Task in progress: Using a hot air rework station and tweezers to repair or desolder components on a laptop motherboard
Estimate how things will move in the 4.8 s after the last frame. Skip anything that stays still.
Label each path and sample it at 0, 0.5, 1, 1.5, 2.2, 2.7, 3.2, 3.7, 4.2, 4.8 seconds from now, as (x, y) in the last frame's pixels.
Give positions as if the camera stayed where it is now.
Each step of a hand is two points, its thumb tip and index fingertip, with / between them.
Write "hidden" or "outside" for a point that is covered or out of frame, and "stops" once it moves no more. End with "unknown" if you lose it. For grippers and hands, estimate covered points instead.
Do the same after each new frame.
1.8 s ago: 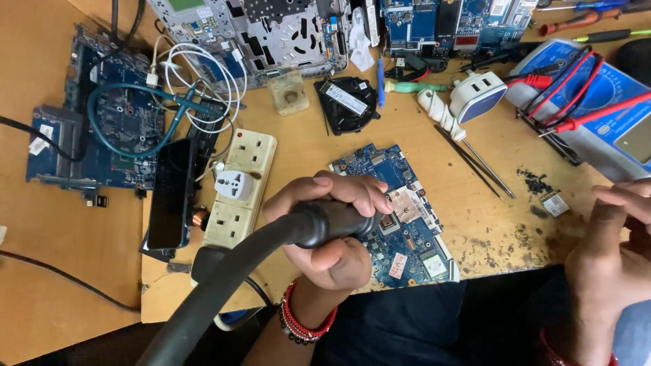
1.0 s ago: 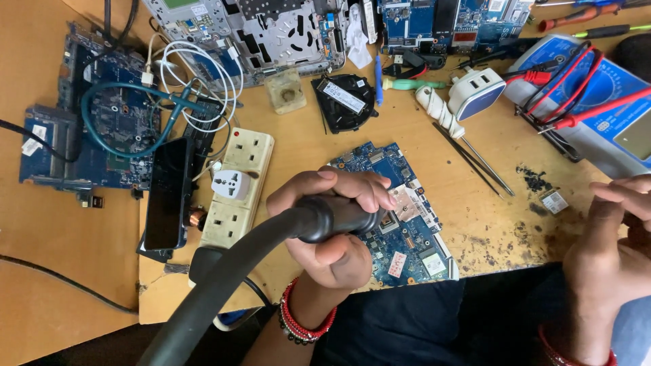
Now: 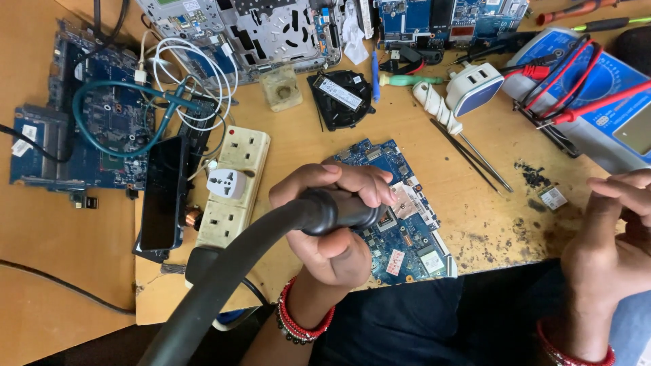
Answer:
black hot air gun handpiece with hose: (336, 209) (335, 210) (333, 212) (328, 214) (323, 220) (321, 221) (320, 222) (318, 222) (328, 224) (332, 229)
left hand: (330, 247)/(332, 179) (329, 247)/(331, 180) (328, 252)/(330, 181) (324, 252)/(326, 185) (319, 260)/(319, 187) (313, 258)/(322, 189) (307, 260)/(322, 190) (300, 259)/(322, 191) (310, 259)/(335, 194) (316, 267)/(341, 198)

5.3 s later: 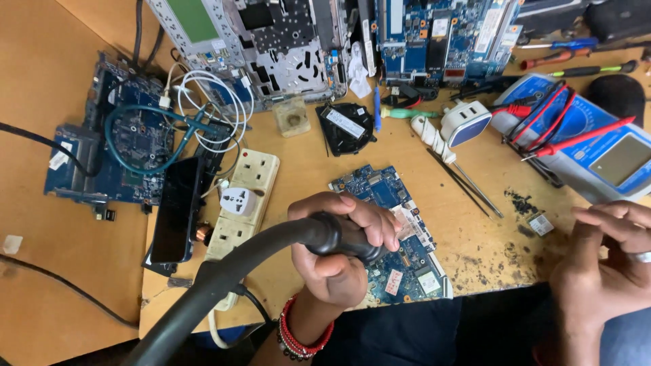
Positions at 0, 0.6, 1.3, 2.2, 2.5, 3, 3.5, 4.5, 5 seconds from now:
black hot air gun handpiece with hose: (338, 237) (337, 262) (309, 270) (336, 272) (330, 280) (331, 284) (340, 284) (335, 281) (333, 278)
black tweezers: (459, 183) (459, 183) (438, 188) (297, 114) (356, 146) (461, 203) (466, 208) (471, 224) (462, 206)
small translucent flux container: (292, 117) (292, 117) (292, 117) (291, 119) (306, 114) (453, 171) (451, 171) stops
left hand: (327, 266)/(349, 212) (329, 288)/(343, 229) (300, 311)/(340, 234) (340, 283)/(360, 239) (328, 305)/(355, 242) (315, 324)/(353, 245) (327, 322)/(358, 244) (317, 315)/(350, 243) (316, 314)/(349, 240)
right hand: (594, 205)/(578, 215) (592, 228)/(575, 221) (445, 202)/(446, 199) (288, 142)/(284, 95) (301, 140)/(296, 86) (498, 207)/(473, 161) (494, 205)/(468, 166) (474, 246)/(490, 224) (465, 228)/(466, 208)

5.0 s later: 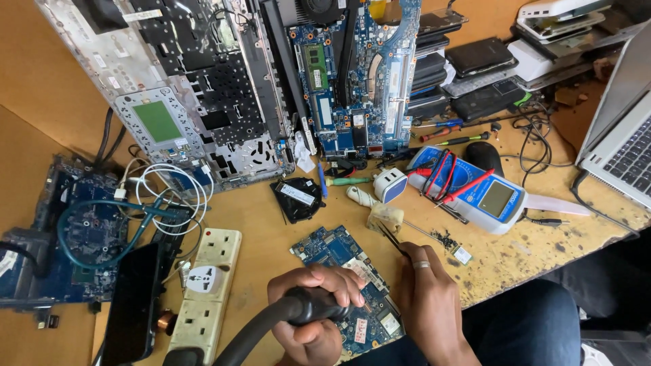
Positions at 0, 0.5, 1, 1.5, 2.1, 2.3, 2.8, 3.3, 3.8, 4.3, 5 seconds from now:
black hot air gun handpiece with hose: (310, 306) (310, 303) (311, 305) (309, 304) (305, 303) (300, 301) (300, 278) (293, 282) (292, 283) (291, 285) (286, 284)
black tweezers: (399, 245) (394, 242) (394, 241) (393, 240) (397, 245) (412, 264) (397, 299) (369, 297) (366, 297) (372, 295) (372, 292)
left hand: (303, 333)/(318, 277) (303, 331)/(314, 274) (301, 333)/(314, 277) (300, 333)/(311, 275) (299, 331)/(310, 274) (289, 328)/(303, 273) (295, 297)/(303, 258) (286, 300)/(295, 261) (287, 302)/(296, 263) (282, 307)/(294, 265) (275, 305)/(290, 265)
right hand: (403, 261)/(401, 245) (402, 260)/(400, 244) (408, 274)/(400, 243) (402, 270)/(398, 243) (411, 263)/(407, 250) (432, 282)/(423, 270) (409, 313)/(405, 297) (383, 305)/(374, 291) (382, 304)/(372, 292) (387, 303)/(378, 289) (388, 300)/(382, 282)

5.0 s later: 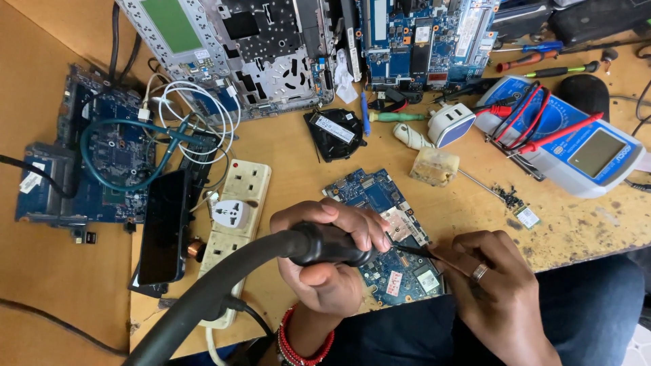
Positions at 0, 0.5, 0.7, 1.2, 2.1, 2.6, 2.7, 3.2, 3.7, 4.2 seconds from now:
black hot air gun handpiece with hose: (324, 245) (311, 247) (300, 245) (286, 241) (297, 237) (307, 226) (312, 222) (337, 224) (354, 245) (362, 250)
black tweezers: (419, 252) (425, 243) (410, 234) (399, 216) (397, 215) (407, 212) (413, 214) (467, 218) (475, 215) (479, 210)
left hand: (309, 273)/(330, 219) (293, 274)/(311, 218) (287, 274)/(295, 214) (269, 266)/(279, 209) (281, 258)/(290, 208) (298, 247)/(299, 196) (305, 244)/(304, 194) (335, 251)/(338, 193) (354, 280)/(365, 217) (366, 284)/(379, 221)
right hand: (437, 263)/(432, 243) (439, 259)/(436, 240) (428, 253)/(424, 234) (413, 223)/(405, 209) (414, 219)/(398, 207) (427, 215)/(415, 203) (440, 214)/(422, 207) (488, 224)/(482, 215) (491, 222)/(488, 213) (494, 218)/(493, 210)

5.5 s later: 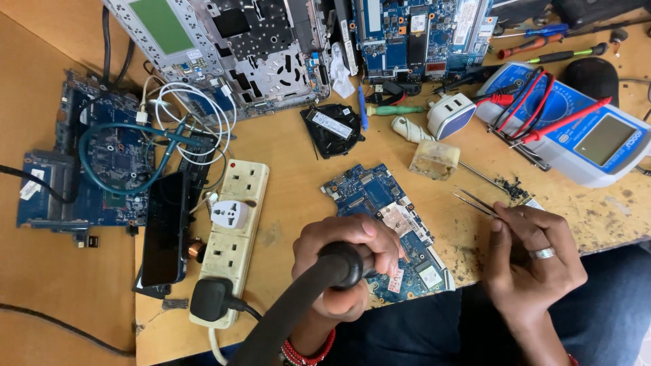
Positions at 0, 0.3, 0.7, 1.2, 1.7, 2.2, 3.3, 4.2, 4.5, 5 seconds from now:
black hot air gun handpiece with hose: (345, 264) (345, 265) (346, 260) (354, 254) (353, 254) (368, 275) (340, 249) (326, 237) (326, 244) (314, 226)
black tweezers: (484, 206) (484, 206) (486, 207) (486, 206) (486, 205) (485, 204) (486, 207) (461, 188) (462, 189) (493, 198)
left hand: (351, 297)/(369, 234) (347, 302)/(368, 233) (355, 293)/(364, 231) (360, 295)/(368, 225) (363, 289)/(371, 227) (378, 325)/(396, 243) (350, 284)/(353, 221) (320, 267)/(324, 206) (322, 271)/(327, 207) unknown
right hand: (506, 216)/(502, 207) (505, 216)/(502, 207) (506, 216)/(503, 206) (505, 217)/(504, 206) (505, 217)/(503, 209) (506, 216)/(502, 205) (508, 217)/(504, 208) (474, 203)/(475, 190) (471, 206)/(472, 191) (513, 222)/(502, 199)

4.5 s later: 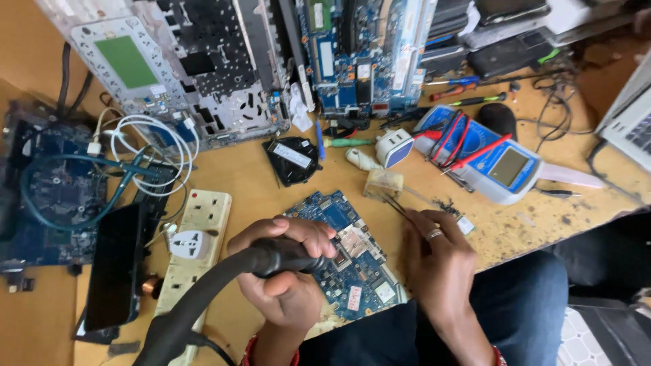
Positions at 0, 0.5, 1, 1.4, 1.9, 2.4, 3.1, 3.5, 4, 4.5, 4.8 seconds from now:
black hot air gun handpiece with hose: (280, 257) (272, 247) (268, 241) (289, 247) (301, 257) (296, 257) (295, 260) stops
black tweezers: (401, 208) (424, 215) (412, 219) (419, 219) (406, 219) (400, 220) (397, 219) (396, 218) (399, 222) (396, 222) (404, 225)
small translucent flux container: (384, 185) (384, 185) (384, 185) (384, 185) (384, 185) (384, 185) (384, 185) (384, 185) (384, 185) (384, 185) (383, 201)
right hand: (408, 222)/(408, 210) (440, 234)/(431, 216) (431, 238)/(419, 223) (429, 231)/(433, 225) (416, 234)/(419, 223) (408, 233)/(411, 223) (404, 231)/(405, 222) (407, 232)/(407, 221) (408, 235)/(409, 224) (408, 237)/(405, 227) (420, 240)/(415, 226)

